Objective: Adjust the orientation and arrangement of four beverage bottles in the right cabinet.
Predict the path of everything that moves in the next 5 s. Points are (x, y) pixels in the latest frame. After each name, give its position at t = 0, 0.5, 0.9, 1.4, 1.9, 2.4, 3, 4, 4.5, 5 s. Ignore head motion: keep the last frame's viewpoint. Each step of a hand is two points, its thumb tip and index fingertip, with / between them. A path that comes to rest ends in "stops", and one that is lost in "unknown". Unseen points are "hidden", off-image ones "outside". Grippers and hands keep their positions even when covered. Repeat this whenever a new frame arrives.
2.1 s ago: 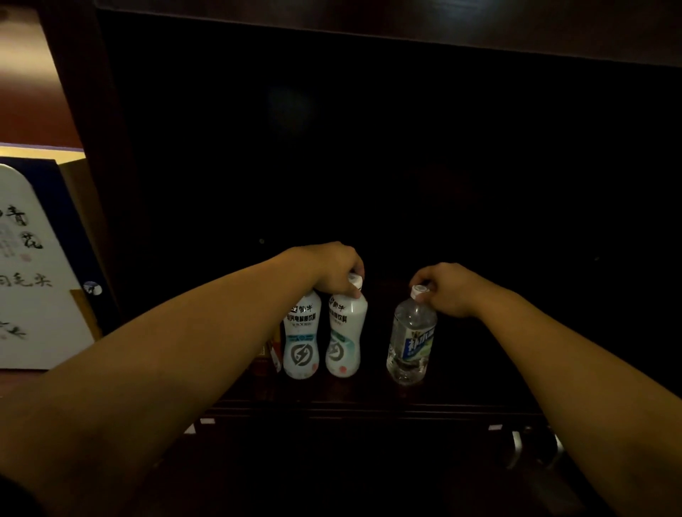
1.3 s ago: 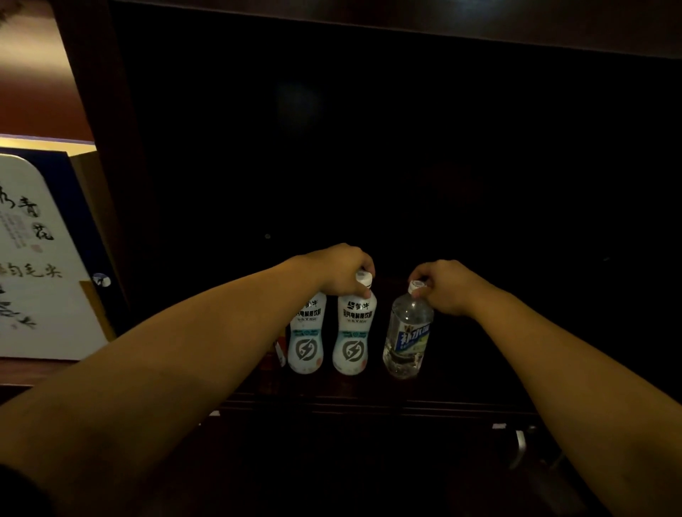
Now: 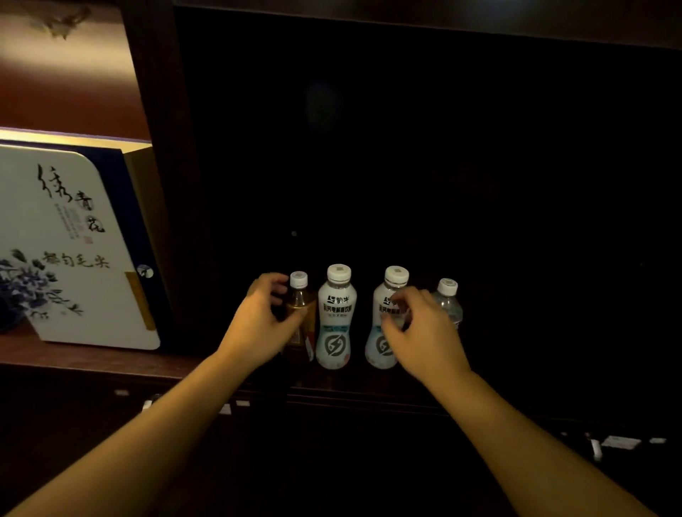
clear bottle with blue label: (447, 309) (447, 309) (447, 309) (447, 309) (447, 309) (439, 329) (427, 324) (430, 331) (429, 331) (417, 330)
left hand: (304, 311)/(286, 278) (314, 359)/(286, 323) (312, 357)/(291, 326) (311, 362)/(289, 330) (336, 384)/(326, 361) (424, 392)/(380, 337) (397, 369)/(374, 338) (395, 371)/(367, 342) (404, 395)/(375, 355) (398, 394)/(365, 353)
right hand: (384, 314)/(392, 299) (314, 359)/(341, 335) (317, 353)/(336, 340) (317, 359)/(336, 342) (370, 360)/(379, 356) (416, 362)/(451, 340) (405, 359)/(429, 339) (405, 371)/(426, 339) (395, 372)/(424, 340) (385, 368)/(415, 339)

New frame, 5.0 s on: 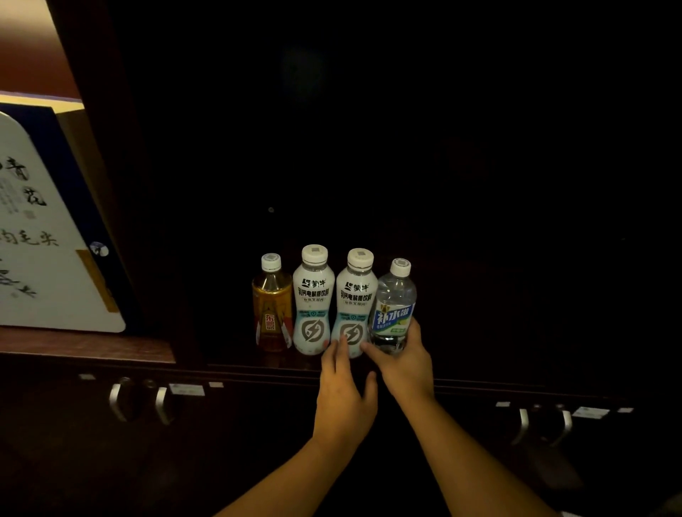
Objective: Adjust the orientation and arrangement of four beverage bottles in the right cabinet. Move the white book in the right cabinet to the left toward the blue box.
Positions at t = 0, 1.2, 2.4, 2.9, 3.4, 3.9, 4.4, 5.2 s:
white bottle with teal label: (355, 303) (353, 303) (335, 318) (335, 318) (335, 318) (335, 318) (335, 318) hidden
clear bottle with blue label: (393, 308) (393, 308) (348, 321) (348, 321) hidden hidden hidden hidden
white book with blue floral cover: (38, 226) (38, 226) (38, 226) (38, 226) (46, 224) (35, 219) (17, 216) (25, 215)
left hand: (374, 372)/(341, 332) (374, 375)/(337, 327) outside outside outside outside outside outside
right hand: (361, 346)/(393, 317) (358, 346)/(395, 316) (61, 354)/(75, 347) (7, 295)/(63, 254) (67, 269)/(154, 242) (70, 262)/(130, 257) (57, 259)/(98, 254) (38, 257)/(75, 253)

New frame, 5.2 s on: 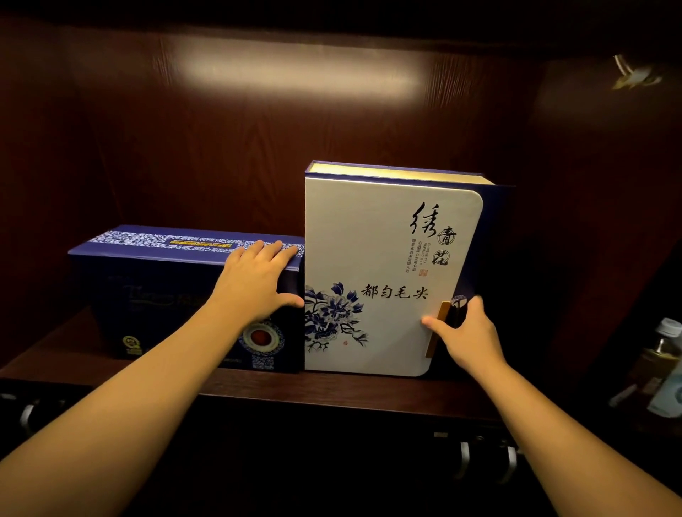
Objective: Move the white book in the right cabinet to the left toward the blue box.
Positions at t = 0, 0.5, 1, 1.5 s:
left hand: (308, 300)/(292, 243) (306, 304)/(297, 246) (309, 297)/(304, 252) (308, 294)/(304, 252)

